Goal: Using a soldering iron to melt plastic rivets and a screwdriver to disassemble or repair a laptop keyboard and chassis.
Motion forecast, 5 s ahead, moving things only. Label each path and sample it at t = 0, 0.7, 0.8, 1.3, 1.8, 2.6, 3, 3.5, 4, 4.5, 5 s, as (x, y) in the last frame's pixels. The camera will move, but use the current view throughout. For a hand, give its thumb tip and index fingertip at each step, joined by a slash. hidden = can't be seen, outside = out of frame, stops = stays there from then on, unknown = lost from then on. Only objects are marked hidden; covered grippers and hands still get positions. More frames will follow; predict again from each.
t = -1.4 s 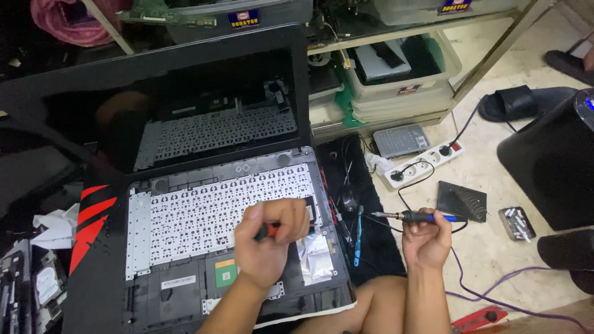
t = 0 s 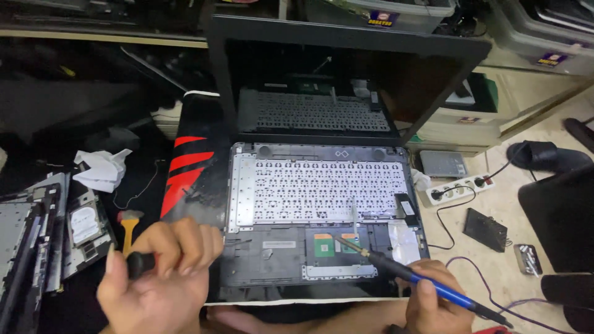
blue and black soldering iron: (408, 275) (447, 254) (427, 257) (406, 233) (396, 230) (391, 240) (402, 233) (392, 241) stops
red and black screwdriver: (141, 264) (216, 257) (223, 256) (268, 251) (270, 248) (256, 245) (198, 241) (264, 226) (256, 227) stops
small black plastic piece: hidden hidden hidden hidden hidden hidden (258, 219) (309, 223) stops
left hand: (118, 253)/(163, 277) (242, 258)/(233, 240) (245, 258)/(242, 243) (276, 263)/(269, 245) (276, 259)/(268, 248) (275, 253)/(267, 246) (257, 230)/(250, 221) (301, 228)/(308, 222) (301, 229)/(301, 223) stops
right hand: (422, 283)/(420, 275) (474, 269)/(464, 255) (445, 269)/(440, 253) (417, 244)/(414, 224) (408, 242)/(404, 224) (406, 250)/(400, 232) (423, 245)/(415, 226) (415, 252)/(405, 231) stops

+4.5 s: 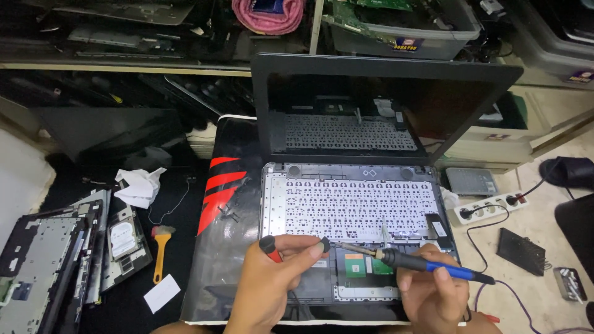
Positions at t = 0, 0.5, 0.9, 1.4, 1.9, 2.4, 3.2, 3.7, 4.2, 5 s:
blue and black soldering iron: (413, 263) (412, 263) (411, 264) (412, 263) (412, 263) (412, 262) (414, 258) (419, 253) (416, 248) (404, 236)
red and black screwdriver: (271, 250) (270, 251) (270, 252) (269, 252) (269, 253) (269, 253) (200, 264) (230, 248) (210, 243) hidden
small black plastic piece: (326, 244) (326, 245) (327, 246) (326, 246) (326, 246) (326, 247) (259, 251) hidden hidden hidden
left hand: (316, 252)/(318, 244) (317, 251)/(319, 246) (317, 253)/(318, 247) (317, 254)/(318, 248) (317, 254)/(319, 248) (317, 255)/(318, 248) (250, 265)/(250, 257) (242, 260)/(233, 265) (243, 250)/(236, 245) (267, 216)/(273, 243)
right hand: (441, 272)/(428, 254) (438, 271)/(426, 255) (437, 272)/(425, 255) (437, 272)/(425, 255) (438, 270)/(426, 253) (437, 269)/(427, 252) (438, 269)/(429, 252) (443, 269)/(436, 246) (434, 258)/(430, 243) (411, 234)/(406, 229)

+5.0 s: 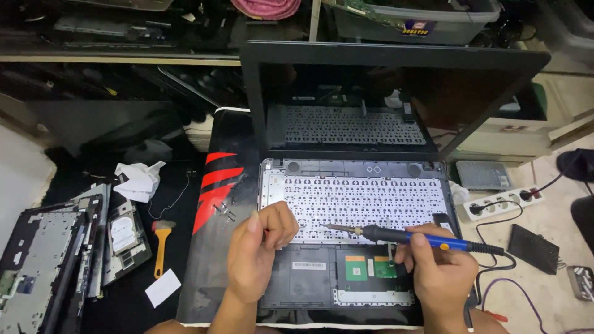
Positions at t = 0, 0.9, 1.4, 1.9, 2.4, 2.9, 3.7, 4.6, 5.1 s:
blue and black soldering iron: (408, 238) (397, 238) (391, 238) stops
left hand: (259, 220)/(267, 248) (274, 226)/(272, 253) (281, 227)/(281, 255) stops
right hand: (416, 236)/(411, 231) (403, 237)/(399, 233) (397, 238)/(393, 234) (398, 234)/(393, 234) (400, 231)/(391, 239) (402, 232)/(394, 236) (401, 231)/(395, 235) (402, 231)/(396, 247) (401, 232)/(395, 249)

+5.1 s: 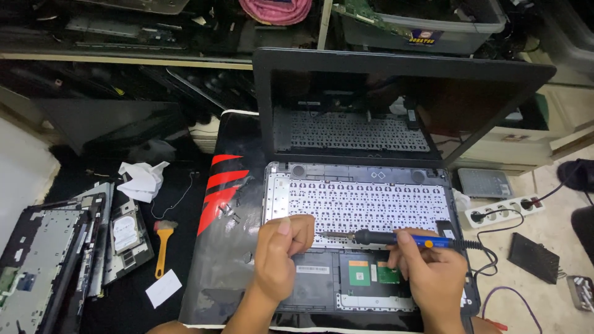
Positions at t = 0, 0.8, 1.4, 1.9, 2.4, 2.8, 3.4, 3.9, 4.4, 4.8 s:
blue and black soldering iron: (395, 239) (396, 239) (396, 239) (417, 235) (443, 248) stops
left hand: (291, 230)/(291, 257) (290, 229)/(290, 256) (288, 228)/(290, 257) (288, 229)/(287, 256) (283, 223)/(282, 249) (284, 226)/(283, 251) (279, 231)/(278, 258) (281, 227)/(280, 253) (297, 216)/(294, 244) (297, 208)/(295, 239)
right hand: (405, 235)/(398, 252) (403, 236)/(398, 240) (406, 235)/(400, 256) (429, 232)/(424, 230) (457, 255)/(455, 248) (449, 253)/(447, 245) (459, 252)/(452, 245) (458, 254)/(452, 246) (454, 249)/(446, 241) (452, 251)/(445, 243)

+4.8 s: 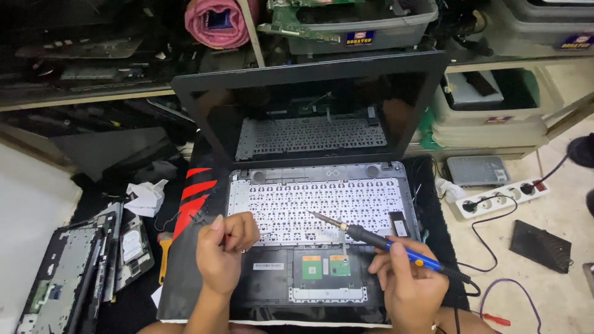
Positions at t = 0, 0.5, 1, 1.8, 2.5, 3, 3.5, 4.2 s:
blue and black soldering iron: (386, 244) (386, 245) (384, 243) (389, 246) (378, 264) stops
red and black screwdriver: hidden (166, 263) (190, 282) (203, 258) (255, 261) (252, 263) stops
small black plastic piece: hidden hidden hidden (245, 246) (291, 255) stops
left hand: (225, 223)/(226, 250) (149, 248)/(180, 273) (194, 283)/(196, 265) (240, 256)/(241, 251) (282, 258)/(290, 263) (279, 260)/(293, 257) (276, 260)/(289, 256) (276, 260)/(288, 256)
right hand: (397, 247)/(392, 239) (401, 249)/(395, 242) (408, 249)/(402, 243) (407, 249)/(401, 241) (399, 271)/(390, 255) stops

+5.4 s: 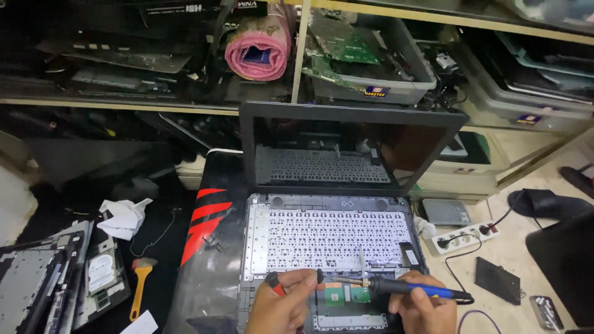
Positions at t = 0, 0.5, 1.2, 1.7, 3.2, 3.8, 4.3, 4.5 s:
blue and black soldering iron: (399, 288) (393, 286) (396, 286) (397, 286) (403, 288) (406, 273) (418, 269) (426, 246)
red and black screwdriver: (276, 285) (272, 286) (274, 285) (275, 285) (174, 305) (208, 283) stops
small black plastic piece: (320, 276) (315, 276) (319, 275) (319, 276) (224, 290) hidden hidden hidden
left hand: (308, 280)/(315, 277) (303, 281)/(310, 278) (307, 279)/(313, 276) (308, 279)/(313, 277) (212, 301)/(211, 296) (219, 288)/(211, 300) (222, 287)/(211, 304) (224, 288)/(220, 299)
right hand: (415, 291)/(410, 281) (410, 291)/(404, 281) (414, 289)/(408, 278) (417, 291)/(410, 280) (414, 293)/(411, 276) (427, 280)/(419, 268) (438, 275)/(431, 264) (451, 248)/(442, 244)

